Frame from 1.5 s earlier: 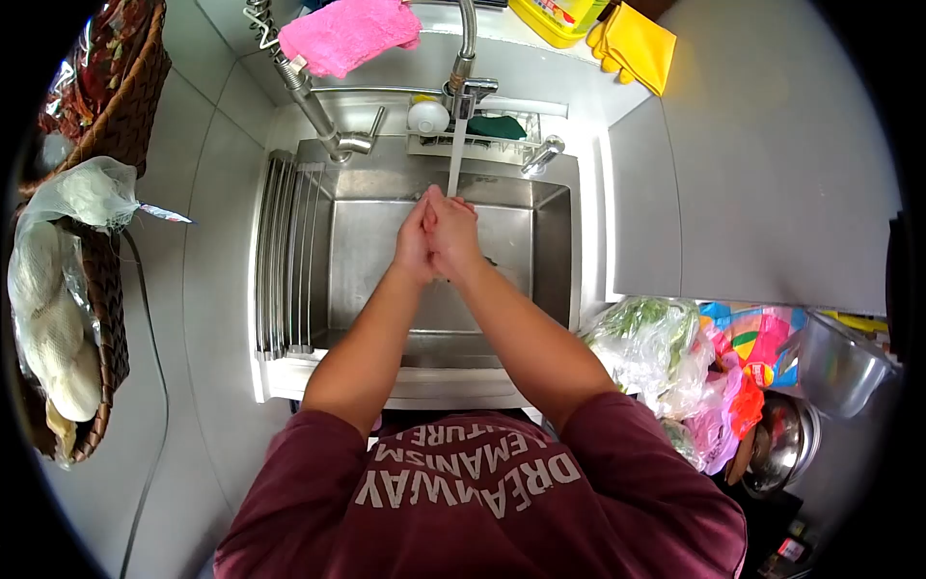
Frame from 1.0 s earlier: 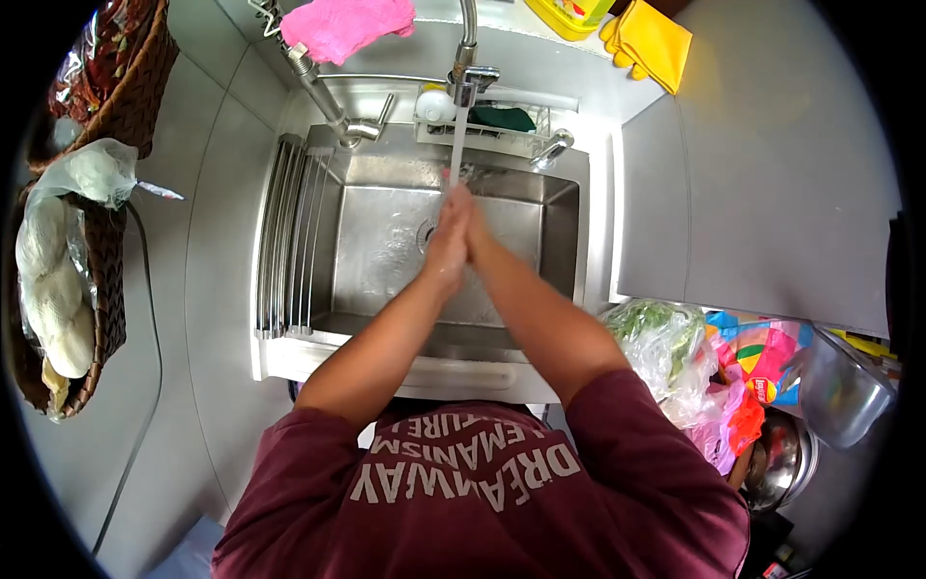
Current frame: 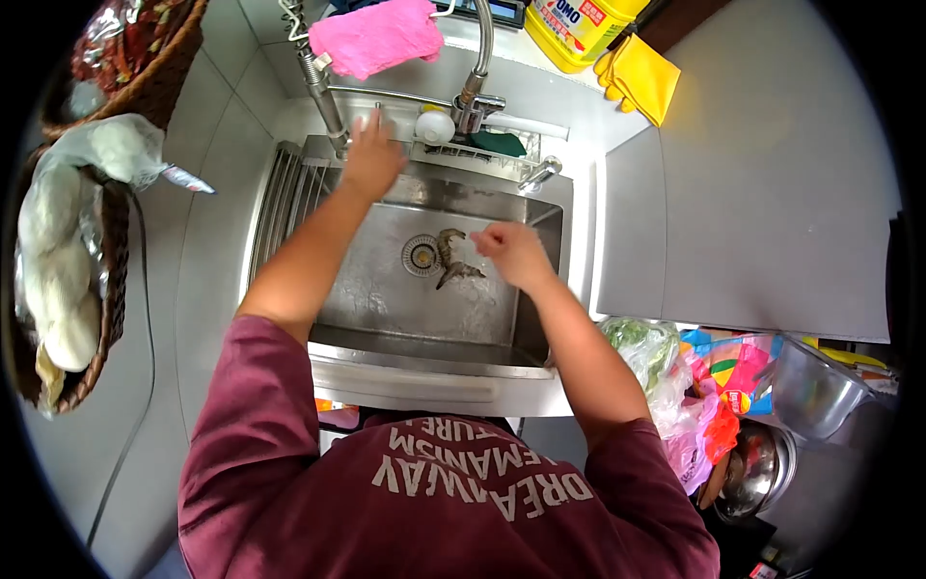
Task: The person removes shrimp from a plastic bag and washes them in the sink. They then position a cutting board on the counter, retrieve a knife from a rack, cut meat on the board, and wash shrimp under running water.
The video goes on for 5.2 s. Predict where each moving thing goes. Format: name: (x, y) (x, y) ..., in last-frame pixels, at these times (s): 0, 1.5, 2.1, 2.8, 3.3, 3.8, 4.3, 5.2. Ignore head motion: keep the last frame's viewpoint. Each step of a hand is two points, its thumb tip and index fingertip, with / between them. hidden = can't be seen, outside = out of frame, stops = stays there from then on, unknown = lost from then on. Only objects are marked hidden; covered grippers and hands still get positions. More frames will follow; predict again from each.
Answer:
wooden-handled cleaver: hidden (118, 524) (118, 524) (118, 524) (118, 524) (121, 528) (114, 544) outside
left hand: (404, 161)/(392, 149) outside outside (134, 558)/(118, 555) (135, 559)/(118, 556) (138, 562)/(121, 558) (137, 559)/(120, 561) outside
right hand: (478, 246)/(482, 246) outside (130, 565)/(127, 564) (118, 540)/(113, 534) (111, 535)/(106, 531) (119, 543)/(114, 539) unknown

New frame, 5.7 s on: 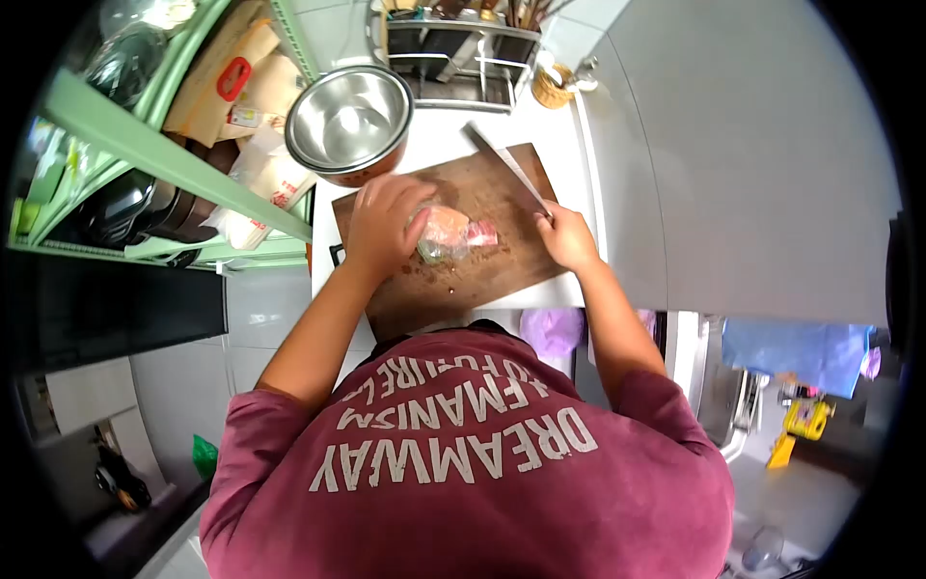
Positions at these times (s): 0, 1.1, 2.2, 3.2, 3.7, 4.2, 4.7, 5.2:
wooden-handled cleaver: (511, 174) (487, 223) (523, 211) (604, 204) (580, 196) (507, 201) (483, 229) (491, 235)
clear zip bag: (438, 243) (453, 247) (453, 244) (448, 229) (446, 221) (449, 238) (432, 242) (429, 241)
small red piece of meat: hidden hidden (578, 161) (572, 166) (525, 199) stops
left hand: (427, 215)/(429, 193) (450, 252)/(450, 241) (450, 250)/(448, 237) (572, 165)/(568, 149) (522, 211)/(525, 187) (448, 248)/(437, 229) (421, 245)/(413, 230) (433, 205)/(422, 202)
right hand: (539, 220)/(535, 209) (504, 275)/(502, 253) (528, 257)/(524, 250) (602, 240)/(607, 225) (582, 234)/(583, 220) (524, 249)/(520, 227) (506, 278)/(501, 261) (505, 289)/(503, 271)

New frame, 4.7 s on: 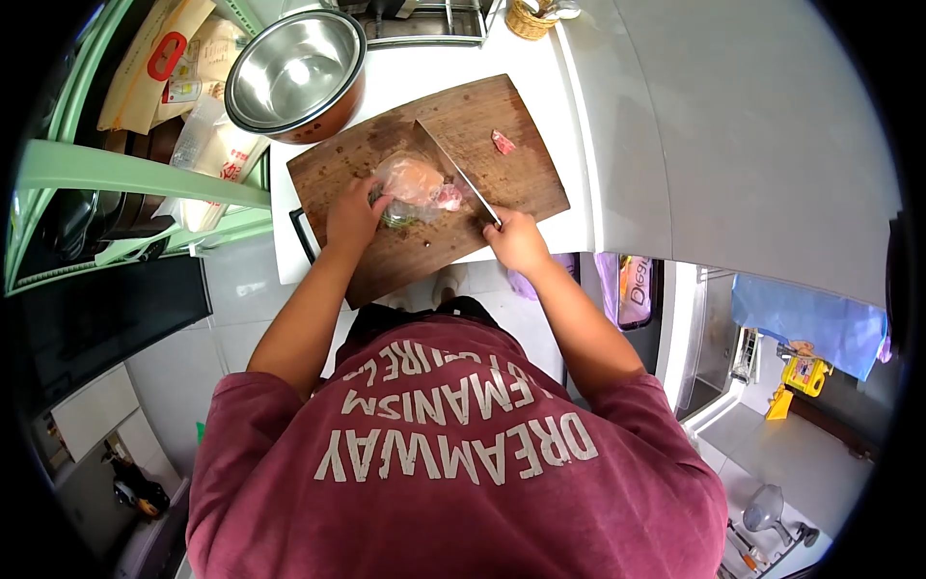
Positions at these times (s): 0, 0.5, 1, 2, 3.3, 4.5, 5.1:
wooden-handled cleaver: (459, 174) (466, 182) (464, 194) (479, 185) (433, 159) (452, 158) (524, 87)
large chunk of pork: (421, 184) (421, 186) (422, 171) (425, 180) (432, 183) (446, 187) (443, 183)
clear zip bag: (401, 194) (398, 192) (404, 178) (409, 193) (406, 185) (416, 174) (405, 171)
left hand: (389, 199)/(378, 183) (399, 152)/(387, 150) (374, 145)/(375, 154) (404, 199)/(382, 177) (404, 182)/(392, 168) (433, 186)/(426, 169) (429, 188)/(420, 173)
right hand: (489, 228)/(482, 209) (487, 242)/(484, 221) (492, 251)/(489, 228) (507, 241)/(499, 227) (475, 203)/(462, 187) (486, 210)/(478, 192) (492, 160)/(490, 127)

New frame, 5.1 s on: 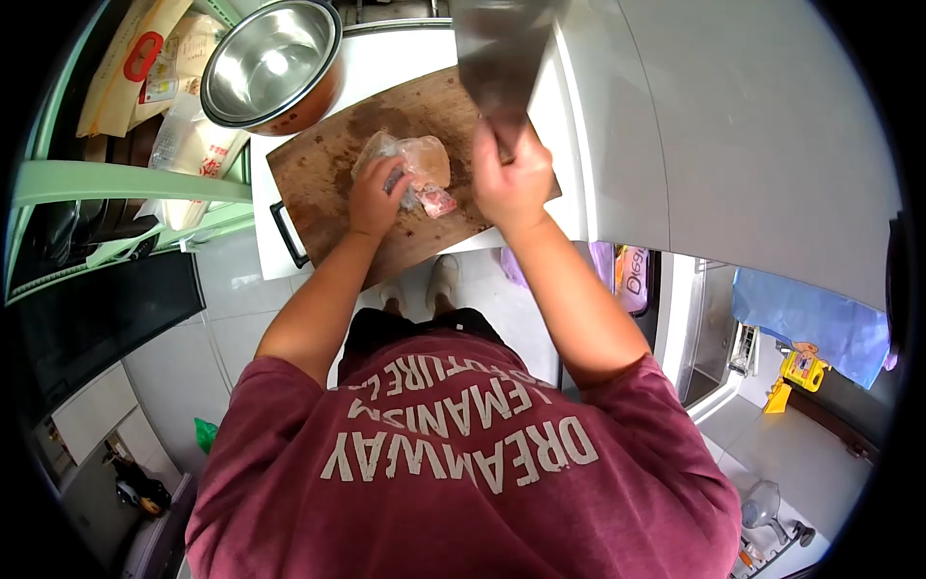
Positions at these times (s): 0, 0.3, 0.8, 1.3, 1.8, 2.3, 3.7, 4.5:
wooden-handled cleaver: (503, 65) (418, 132) (440, 124) (481, 64) (437, 124) (489, 67) (474, 74) (452, 105)
right hand: (470, 146)/(468, 109) (454, 182)/(454, 174) (464, 172)/(474, 186) (463, 130)/(465, 93) (462, 177)/(468, 181) (471, 132)/(469, 103) (474, 143)/(472, 142) (472, 158)/(474, 162)

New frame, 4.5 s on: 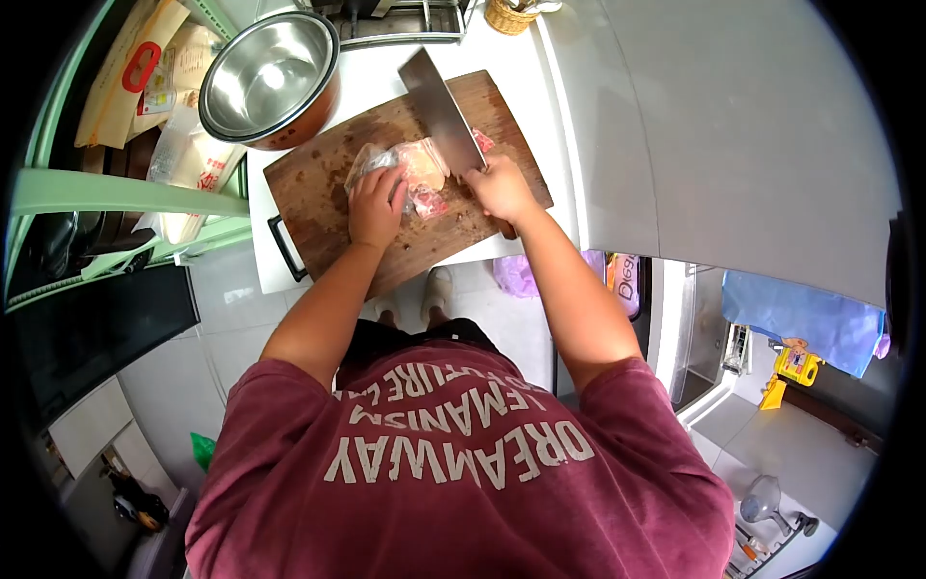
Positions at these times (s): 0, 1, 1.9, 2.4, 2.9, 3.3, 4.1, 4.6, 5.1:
wooden-handled cleaver: (447, 120) (475, 75) (431, 133) (512, 123) (513, 149) stops
large chunk of pork: (424, 174) (423, 172) (421, 175) (421, 175) (420, 176) (420, 176) (408, 193) (407, 210) (421, 202)
clear zip bag: (373, 165) (373, 162) (371, 163) (378, 166) (380, 185) (382, 179) (390, 190) (395, 222) (432, 221)
left hand: (404, 185)/(402, 169) (404, 184)/(402, 167) (404, 183)/(402, 168) (402, 183)/(400, 164) (369, 172)/(360, 180) (362, 150)/(366, 156) (392, 168)/(385, 161) (387, 216)/(385, 202) (427, 224)/(421, 193)
right hand: (466, 172)/(468, 176) (451, 143)/(456, 132) (458, 184)/(463, 186) (520, 174)/(522, 174) (529, 172)/(523, 190) (519, 172)/(529, 176) (410, 205)/(416, 165) (421, 227)/(426, 186) (442, 208)/(437, 176)

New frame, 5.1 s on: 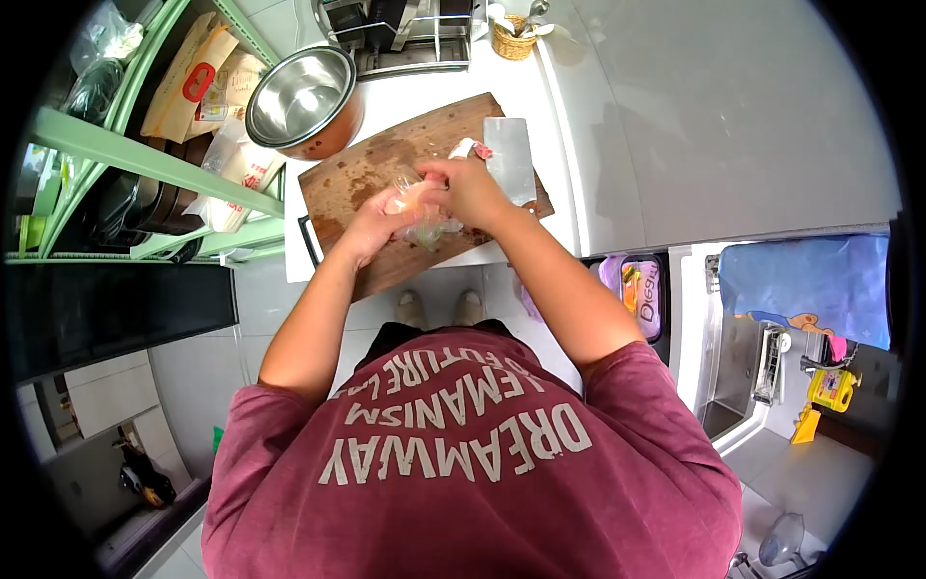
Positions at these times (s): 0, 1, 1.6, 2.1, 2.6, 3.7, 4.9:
large chunk of pork: (415, 198) (390, 196) (432, 232) (514, 299) (503, 325) (467, 295) (502, 306)
clear zip bag: (421, 213) (388, 199) (426, 238) (510, 308) (509, 331) (467, 298) (496, 281)
left hand: (417, 215)/(416, 191) (368, 219)/(376, 188) (394, 262)/(413, 222) (482, 283)/(482, 279) (478, 286)/(479, 287) (424, 251)/(425, 250) (464, 281)/(461, 222)
right hand: (426, 198)/(424, 173) (432, 196)/(431, 200) (472, 229)/(474, 229) (551, 322)/(550, 317) (559, 350)/(573, 333) (520, 315)/(523, 311) (543, 271)/(532, 295)

